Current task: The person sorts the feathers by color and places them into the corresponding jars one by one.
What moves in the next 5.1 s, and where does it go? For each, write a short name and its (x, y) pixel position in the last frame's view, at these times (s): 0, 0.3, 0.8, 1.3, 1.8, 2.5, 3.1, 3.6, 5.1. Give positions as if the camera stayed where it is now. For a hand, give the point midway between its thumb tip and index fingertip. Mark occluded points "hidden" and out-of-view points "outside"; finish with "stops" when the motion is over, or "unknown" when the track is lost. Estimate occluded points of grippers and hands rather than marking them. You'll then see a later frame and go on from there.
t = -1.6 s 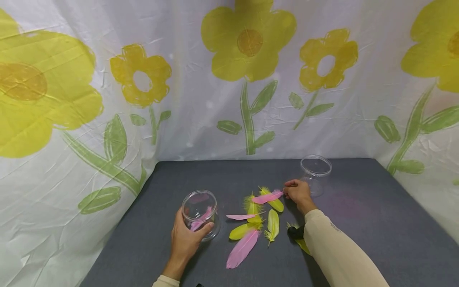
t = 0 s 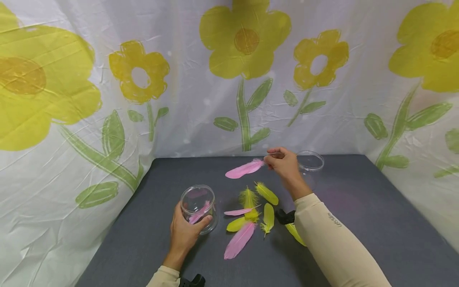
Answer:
fluffy pink feather: (245, 169) (233, 171) (213, 182) (202, 198) (201, 207) (207, 214) stops
right hand: (261, 155) (249, 154) (229, 161) (213, 174) (206, 185) (205, 191) (208, 185) (227, 172) (259, 184)

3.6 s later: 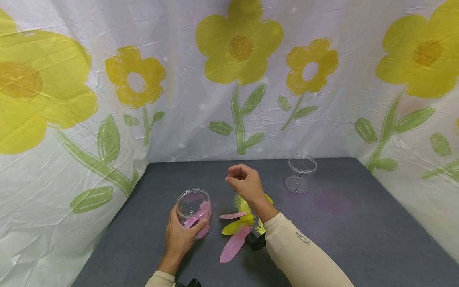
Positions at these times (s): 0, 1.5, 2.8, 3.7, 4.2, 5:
narrow pink feather: (233, 215) (233, 215) (236, 216) (238, 208) (236, 208) (236, 189)
right hand: (223, 175) (255, 187) (251, 207) (251, 208) (251, 206) (251, 189)

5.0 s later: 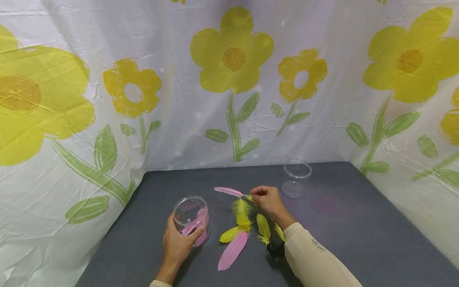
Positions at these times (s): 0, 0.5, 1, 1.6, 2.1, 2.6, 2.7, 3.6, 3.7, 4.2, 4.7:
narrow pink feather: (229, 191) (224, 189) (206, 196) (194, 208) (191, 214) (192, 225) stops
right hand: (248, 195) (242, 185) (224, 183) (206, 192) (201, 198) (199, 201) (199, 201) (219, 188) (223, 187) (237, 188) (247, 196)

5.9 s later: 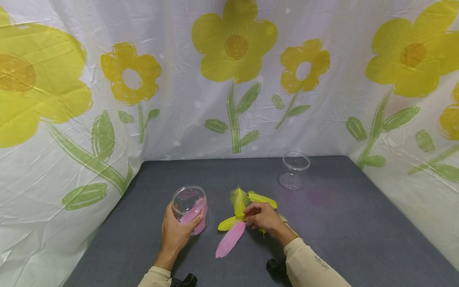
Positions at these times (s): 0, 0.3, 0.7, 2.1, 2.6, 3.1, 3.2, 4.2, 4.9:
large pink feather: (231, 239) (231, 239) (231, 242) (230, 223) (223, 201) (209, 191) (205, 191) (190, 205) (196, 214)
right hand: (241, 217) (238, 220) (236, 224) (240, 206) (236, 183) (222, 171) (218, 170) (196, 183) (192, 190)

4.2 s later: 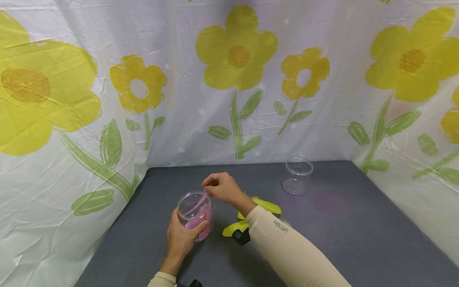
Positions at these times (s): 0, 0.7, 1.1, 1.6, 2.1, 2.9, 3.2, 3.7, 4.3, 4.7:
clear plastic jar: (195, 215) (195, 215) (195, 215) (195, 215) (197, 210) (203, 201) (207, 196) (211, 189) (212, 186) (212, 185)
large pink feather: (195, 207) (200, 217) (200, 217) (200, 217) (202, 213) (207, 204) (211, 198) (215, 190) stops
left hand: (189, 213) (189, 213) (189, 213) (190, 212) (191, 208) (198, 199) (201, 194) (204, 186) stops
right hand: (200, 188) (196, 195) (198, 195) (214, 189) (243, 181) (279, 177) (294, 174) (307, 171) (301, 171) (299, 172)

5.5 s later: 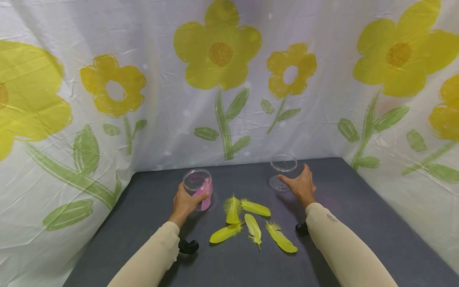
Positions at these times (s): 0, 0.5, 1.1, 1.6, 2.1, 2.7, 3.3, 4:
clear plastic jar: (282, 172) (282, 172) (284, 175) (296, 185) (306, 199) (310, 210) (309, 217) (309, 218)
left hand: (192, 187) (192, 187) (191, 187) (187, 195) (187, 200) (201, 197) (219, 198) (239, 209)
right hand: (288, 169) (282, 167) (283, 169) (295, 180) (307, 194) (311, 205) (310, 210) (309, 212)

